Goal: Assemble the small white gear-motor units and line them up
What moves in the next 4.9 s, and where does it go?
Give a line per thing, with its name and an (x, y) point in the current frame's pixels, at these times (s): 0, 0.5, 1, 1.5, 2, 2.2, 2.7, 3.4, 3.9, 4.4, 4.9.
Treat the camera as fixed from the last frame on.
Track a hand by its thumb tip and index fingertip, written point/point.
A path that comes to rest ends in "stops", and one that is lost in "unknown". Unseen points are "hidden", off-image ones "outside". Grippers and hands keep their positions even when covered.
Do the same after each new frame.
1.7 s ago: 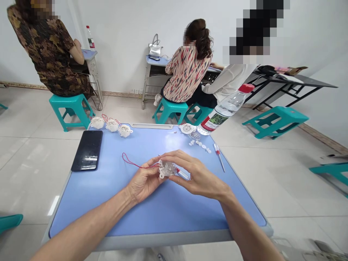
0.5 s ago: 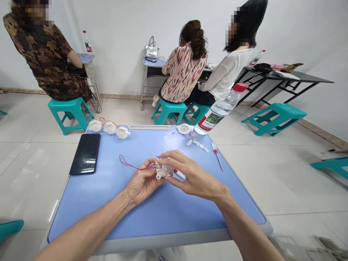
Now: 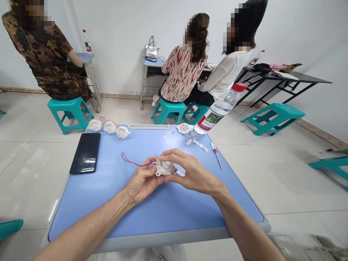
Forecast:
white gear-motor unit with red wires: (165, 168) (164, 165) (165, 165) (165, 166) (164, 166) (164, 166) (164, 162) (159, 162) (158, 162) (156, 159) (155, 159)
left hand: (159, 166)/(159, 161) (161, 166)/(161, 158) (160, 165)/(161, 158) (160, 166)/(159, 158) (159, 166)/(157, 158) (160, 165)/(158, 159) (157, 160)/(161, 157) (160, 161)/(158, 160) (161, 161)/(157, 162) (157, 158)/(160, 157) (157, 158)/(158, 158)
right hand: (164, 177)/(156, 161) (163, 176)/(159, 161) (165, 177)/(157, 159) (167, 172)/(158, 158) (165, 170)/(155, 158) (165, 172)/(154, 158) (163, 168)/(157, 155) (157, 167)/(153, 154) (163, 160)/(157, 156) (161, 160)/(156, 156) (160, 160)/(158, 156)

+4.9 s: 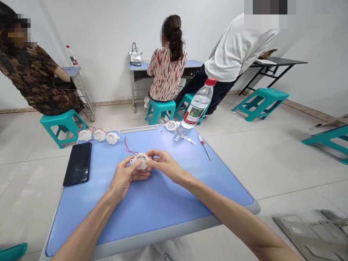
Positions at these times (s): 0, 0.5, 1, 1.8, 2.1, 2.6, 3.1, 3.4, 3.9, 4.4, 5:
tiny metal screw: hidden hidden hidden hidden hidden hidden hidden (155, 132) (155, 137) (148, 159) (145, 163)
right hand: (144, 162)/(144, 158) (144, 164)/(145, 159) (152, 151)/(151, 153) (165, 129)/(162, 131) (165, 129)/(162, 132) (165, 131)/(163, 132) (159, 130)/(158, 131) (158, 131)/(157, 133) (156, 136)/(155, 138) (151, 159)/(147, 162) (153, 160)/(145, 167)

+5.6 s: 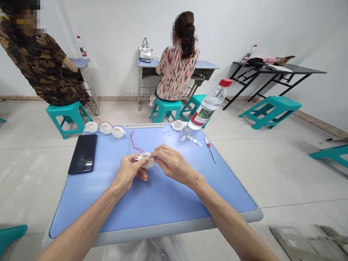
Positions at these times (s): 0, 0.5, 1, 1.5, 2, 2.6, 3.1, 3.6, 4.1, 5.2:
small screwdriver with clear and red handle: hidden hidden hidden hidden hidden (171, 163) (176, 152) (177, 136) (167, 147) (163, 150)
right hand: (157, 158)/(150, 159) (157, 159)/(148, 160) (160, 156)/(152, 159) (154, 161)/(153, 160) (154, 159)/(153, 160) (172, 167)/(173, 165) (178, 152)/(180, 151) (179, 130)/(181, 122) (166, 151)/(166, 134) (166, 152)/(163, 137)

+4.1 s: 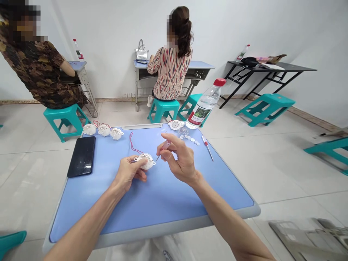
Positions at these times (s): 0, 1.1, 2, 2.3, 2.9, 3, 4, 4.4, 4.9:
right hand: (163, 152)/(162, 135) (163, 152)/(160, 138) (158, 157)/(158, 147) (160, 155)/(158, 140) (161, 153)/(162, 145) (159, 153)/(165, 146) (159, 153)/(162, 143) (165, 150)/(160, 141) (160, 154)/(165, 147)

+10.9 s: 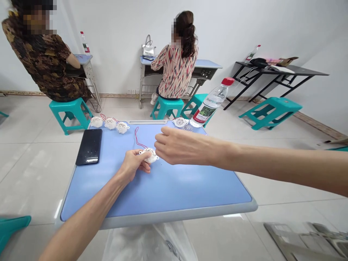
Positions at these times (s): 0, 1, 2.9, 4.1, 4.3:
small screwdriver with clear and red handle: hidden hidden hidden (170, 157) (172, 163)
left hand: (153, 153)/(150, 157) (152, 154)/(150, 157) (152, 152)/(149, 158) (151, 152)/(148, 153) (149, 151)/(146, 152)
right hand: (169, 146)/(175, 153) (167, 144)/(170, 151) (162, 150)/(168, 156) (169, 163)/(165, 149) (155, 150)/(154, 141)

